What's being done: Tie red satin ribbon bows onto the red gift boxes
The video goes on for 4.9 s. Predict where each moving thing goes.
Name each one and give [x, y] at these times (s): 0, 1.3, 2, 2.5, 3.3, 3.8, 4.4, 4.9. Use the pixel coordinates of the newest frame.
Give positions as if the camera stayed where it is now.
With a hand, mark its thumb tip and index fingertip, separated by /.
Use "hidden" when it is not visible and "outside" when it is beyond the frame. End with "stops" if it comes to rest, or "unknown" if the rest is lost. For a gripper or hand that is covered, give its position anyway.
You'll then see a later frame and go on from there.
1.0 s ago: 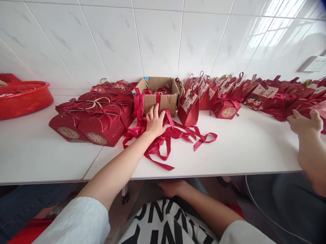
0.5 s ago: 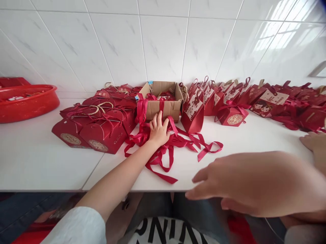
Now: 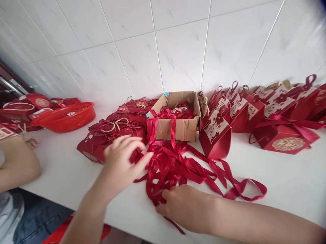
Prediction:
red satin ribbon: hidden hidden [208, 158] [205, 157] [201, 160] [195, 158] [186, 160] [183, 156]
left hand: [148, 152]/[144, 153] [170, 145]/[178, 149] [170, 150]/[179, 153] [168, 151]/[174, 145] [176, 165]/[179, 163] [175, 162]/[175, 165] [175, 163]/[175, 163] [175, 163]/[175, 166]

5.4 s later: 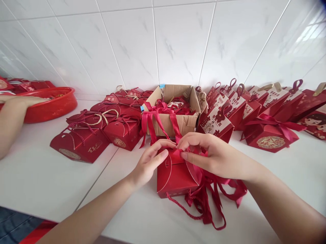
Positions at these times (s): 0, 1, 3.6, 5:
red gift box with rope handle: [177, 174] [176, 175] [168, 189] [168, 189]
red satin ribbon: [178, 155] [167, 161] [170, 169] [166, 179]
left hand: [168, 150]/[175, 151] [164, 159]/[156, 164] unknown
right hand: [181, 153]/[179, 158] [171, 166]/[169, 171] [230, 96]/[246, 75] [243, 72]/[242, 88]

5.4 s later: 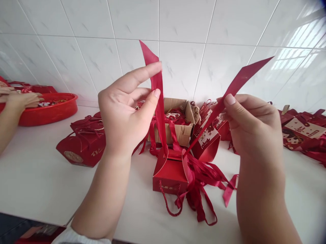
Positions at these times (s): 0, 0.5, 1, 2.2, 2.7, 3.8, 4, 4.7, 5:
red satin ribbon: [175, 157] [174, 159] [174, 144] [176, 130] [175, 124] [176, 156] [174, 156] [173, 157] [174, 160]
left hand: [163, 93]/[164, 68] [183, 99]/[170, 91] [192, 116]/[182, 111] [178, 116]/[180, 109] [163, 107]/[162, 95] [123, 134]/[127, 127] [155, 147]/[150, 145] [157, 148]/[155, 160] [160, 157]/[148, 169]
right hand: [226, 98]/[224, 105] [208, 105]/[206, 111] [190, 120]/[183, 122] [195, 127]/[188, 132] [212, 121]/[216, 132] unknown

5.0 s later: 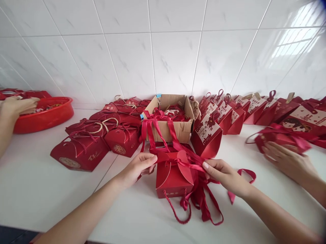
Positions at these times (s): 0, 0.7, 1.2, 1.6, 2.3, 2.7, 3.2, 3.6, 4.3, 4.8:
red gift box with rope handle: [174, 176] [174, 176] [175, 176] [175, 176] [177, 180] [176, 169] [185, 167] [179, 168] stops
red satin ribbon: [174, 159] [175, 164] [175, 165] [174, 165] [175, 168] [176, 147] [182, 148] [174, 143] [170, 147] [179, 140]
left hand: [158, 157]/[147, 171] [156, 165]/[142, 173] [153, 164]/[139, 170] [147, 168]/[134, 168] [168, 166]/[154, 174] [176, 133]/[161, 144] [176, 145]/[166, 151] [165, 147]/[158, 150] [163, 148]/[155, 151] [181, 146]/[169, 150]
right hand: [203, 164]/[212, 179] [201, 167]/[216, 178] [203, 166]/[219, 175] [210, 162]/[227, 172] [187, 170]/[200, 179] [201, 146]/[208, 152] [194, 148]/[195, 153] [178, 143]/[170, 141] [178, 144]/[165, 137] [190, 141]/[179, 137]

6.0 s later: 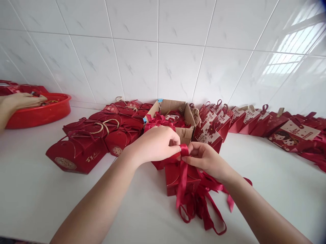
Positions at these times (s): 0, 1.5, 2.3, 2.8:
left hand: [180, 147]/[176, 155] [183, 147]/[192, 154] [179, 156]/[179, 160] [181, 157]/[182, 161]
right hand: [180, 158]/[188, 158] [183, 163]/[186, 170] [184, 153]/[191, 151] [185, 157]/[181, 159]

